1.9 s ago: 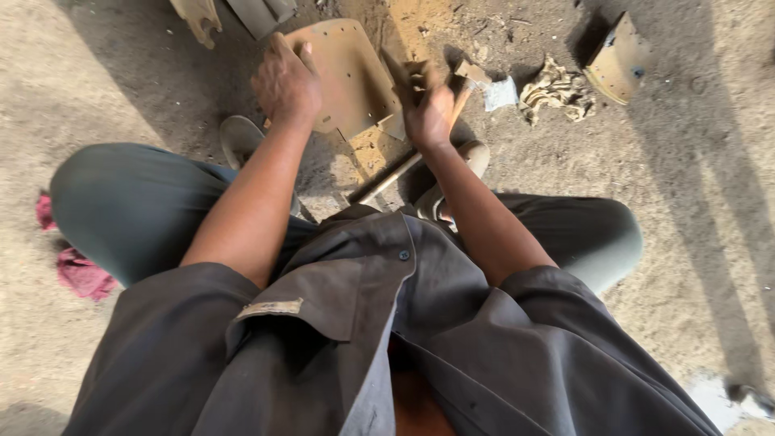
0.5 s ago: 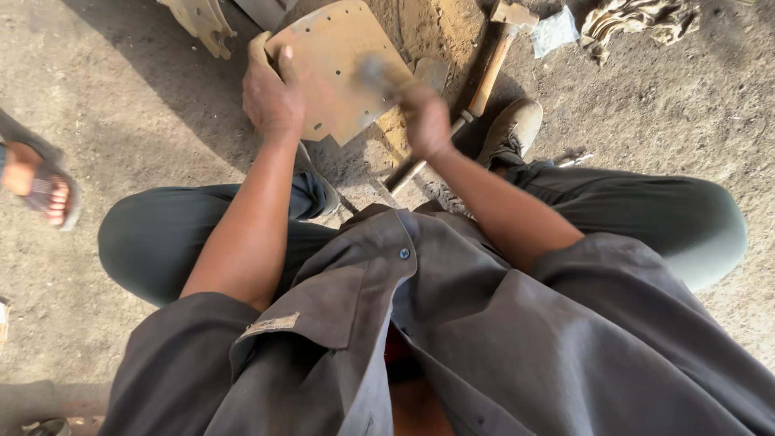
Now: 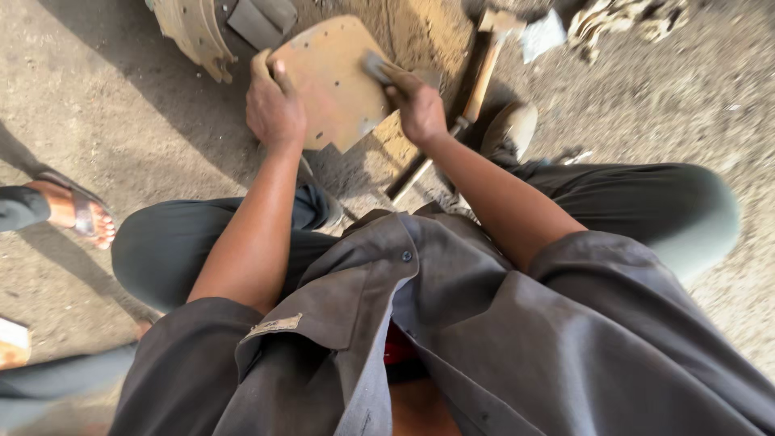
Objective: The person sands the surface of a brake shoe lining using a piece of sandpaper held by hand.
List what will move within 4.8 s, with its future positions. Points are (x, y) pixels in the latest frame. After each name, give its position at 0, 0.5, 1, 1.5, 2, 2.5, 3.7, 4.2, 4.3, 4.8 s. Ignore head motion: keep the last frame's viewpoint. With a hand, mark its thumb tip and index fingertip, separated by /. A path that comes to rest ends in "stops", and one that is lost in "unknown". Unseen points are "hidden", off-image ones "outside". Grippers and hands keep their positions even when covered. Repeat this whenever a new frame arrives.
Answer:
curved tan brake shoe with rivet holes: (331, 82) (334, 93) (330, 84) (330, 95) (331, 92) (337, 102) (324, 112) (351, 105) (339, 105) (371, 86)
folded gray sandpaper piece: (379, 68) (390, 75) (388, 49) (379, 35) (392, 28) (398, 46) (324, 51) (299, 68) (311, 43) (430, 121)
left hand: (277, 60)/(265, 50) (268, 71)/(264, 63) (259, 72)/(259, 83) (256, 80)/(253, 94) (240, 79)/(246, 94) (251, 81)/(254, 95) (243, 81)/(252, 94) (249, 76)/(260, 84) (256, 62)/(262, 74) (325, 53)/(316, 49)
right hand: (387, 91)/(373, 83) (395, 85)/(383, 77) (390, 56)/(384, 47) (389, 48)/(381, 37) (400, 40)/(389, 27) (400, 57)/(401, 48) (336, 99)/(334, 59) (313, 137)/(314, 57) (330, 112)/(326, 59) (441, 93)/(427, 103)

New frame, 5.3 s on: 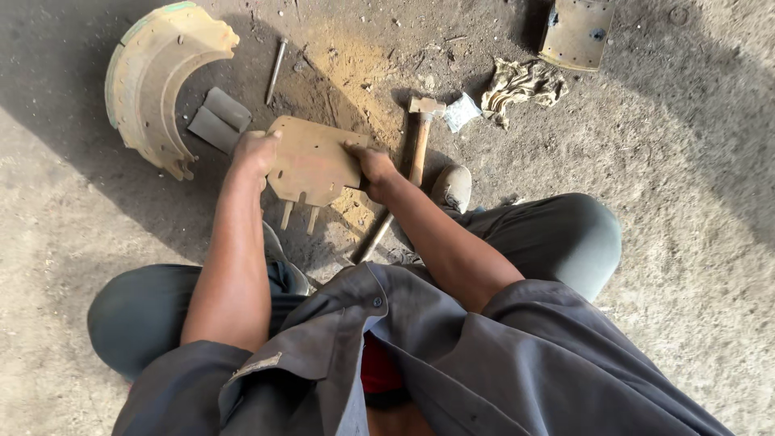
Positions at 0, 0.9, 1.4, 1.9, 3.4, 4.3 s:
curved tan brake shoe with rivet holes: (314, 160) (338, 163) (340, 157) (338, 178) (344, 125) (335, 123)
folded gray sandpaper piece: (360, 167) (384, 206) (404, 147) (351, 130) (347, 149) (335, 131)
left hand: (282, 133)/(285, 141) (316, 208)/(305, 205) (316, 177)/(296, 167) (342, 134)/(332, 124) (313, 142)/(308, 143) (308, 141)/(306, 144)
right hand: (350, 140)/(343, 150) (374, 196)/(376, 193) (416, 155)/(418, 156) (362, 136)/(366, 128) (357, 170)/(346, 142) (341, 148)/(335, 124)

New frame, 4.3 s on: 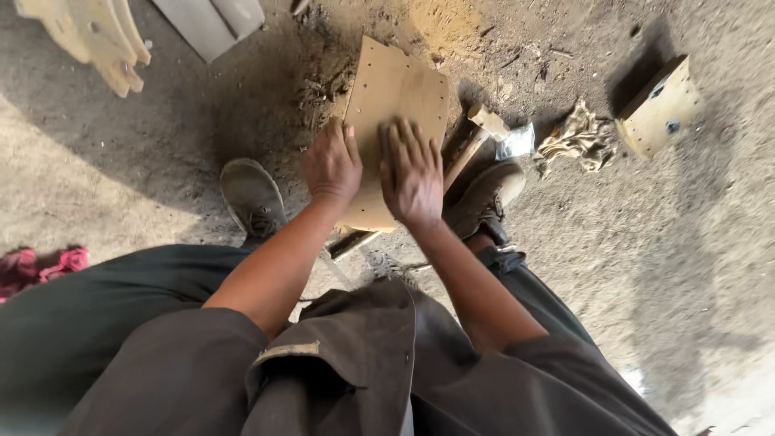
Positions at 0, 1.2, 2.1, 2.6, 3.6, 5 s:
curved tan brake shoe with rivet holes: (387, 115) (399, 130) (395, 136) (405, 149) (402, 143) (433, 122)
folded gray sandpaper piece: (390, 136) (439, 64) (428, 61) (417, 58) (385, 92) (427, 138)
left hand: (349, 127)/(342, 124) (359, 121)/(350, 118) (361, 121)/(352, 106) (370, 129)/(363, 109) (357, 125)/(351, 115) (429, 192)/(439, 141)
right hand: (387, 160)/(395, 127) (444, 72)/(444, 67) (414, 68)/(431, 40) (411, 54)/(422, 36) (386, 96)/(390, 56) (485, 136)/(486, 134)

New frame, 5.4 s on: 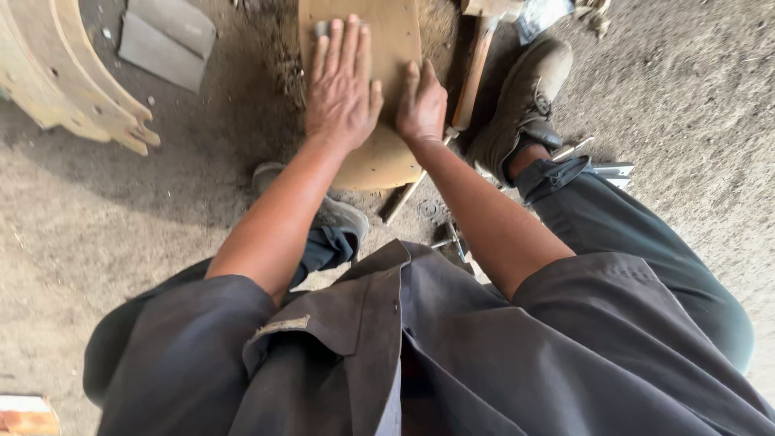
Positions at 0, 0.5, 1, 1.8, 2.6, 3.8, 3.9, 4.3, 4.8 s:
curved tan brake shoe with rivet holes: (375, 75) (366, 68) (368, 89) (354, 92) (383, 125) (367, 84) stops
folded gray sandpaper piece: (325, 31) (361, 77) (332, 33) hidden hidden (362, 59) (358, 44) (367, 82) (407, 114)
left hand: (377, 73)/(358, 24) (380, 122)/(393, 72) (365, 81)/(367, 36) (430, 38)/outside (404, 63)/(398, 26) (354, 72)/(358, 71) (351, 51)/(350, 46) (347, 64)/(339, 49) (397, 107)/(404, 94)
right hand: (411, 59)/(421, 58) (425, 60)/(419, 56) (419, 69)/(422, 62) (418, 77)/(420, 65) (432, 95)/(438, 95) (430, 148)/(433, 124) (425, 150)/(428, 114) (416, 126)/(423, 80) (403, 129)/(417, 102)

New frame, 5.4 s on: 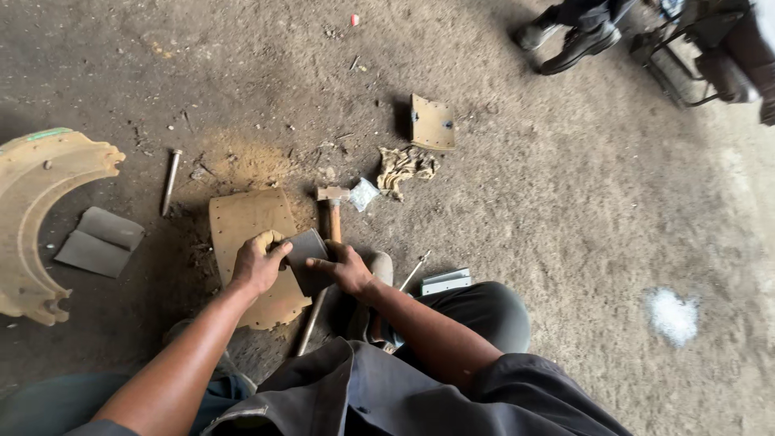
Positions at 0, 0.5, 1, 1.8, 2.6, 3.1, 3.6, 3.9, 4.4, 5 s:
curved tan brake shoe with rivet holes: (252, 248) (252, 248) (252, 248) (252, 248) (252, 248) (252, 248) (284, 252) (285, 255) (254, 227) (283, 239)
folded gray sandpaper piece: (310, 260) (304, 248) (304, 249) (313, 246) (323, 257) (338, 233) (326, 220) (329, 227) (302, 192) (309, 196)
left hand: (290, 245)/(283, 244) (292, 237)/(288, 239) (294, 237)/(288, 242) (302, 251)/(295, 251) (313, 259)/(301, 260) (270, 227)/(253, 228) (228, 227)/(217, 240) (235, 231)/(233, 246) (242, 256)/(258, 269) (252, 268)/(235, 280)
right hand: (309, 262)/(313, 254) (308, 260)/(317, 248) (311, 264)/(316, 252) (315, 260)/(322, 254) (319, 263)/(320, 264) (343, 252)/(353, 247) (328, 220)/(327, 228) (325, 219)/(331, 228) (304, 199)/(311, 190) (321, 209)/(324, 203)

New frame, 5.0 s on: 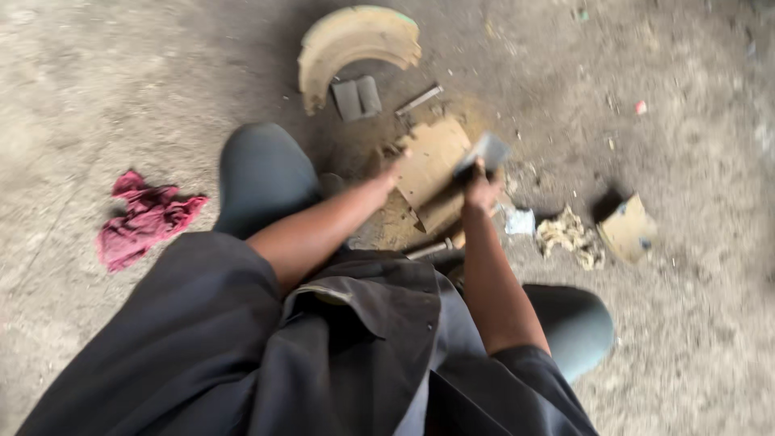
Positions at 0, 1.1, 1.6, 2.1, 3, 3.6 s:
curved tan brake shoe with rivet holes: (432, 167) (438, 129) (448, 122) (519, 197) (455, 169) (467, 159)
folded gray sandpaper piece: (481, 159) (430, 166) (453, 152) (472, 196) (438, 207) (495, 185)
left hand: (409, 155)/(389, 153) (422, 116)/(415, 108) (487, 94)/(464, 96) (652, 221)/(623, 200) (432, 141)/(425, 146) (433, 132)/(428, 142)
right hand: (478, 174)/(483, 174) (432, 181)/(432, 171) (470, 173)/(466, 155) (459, 218)/(495, 202) (448, 222)/(443, 202) (498, 194)/(498, 179)

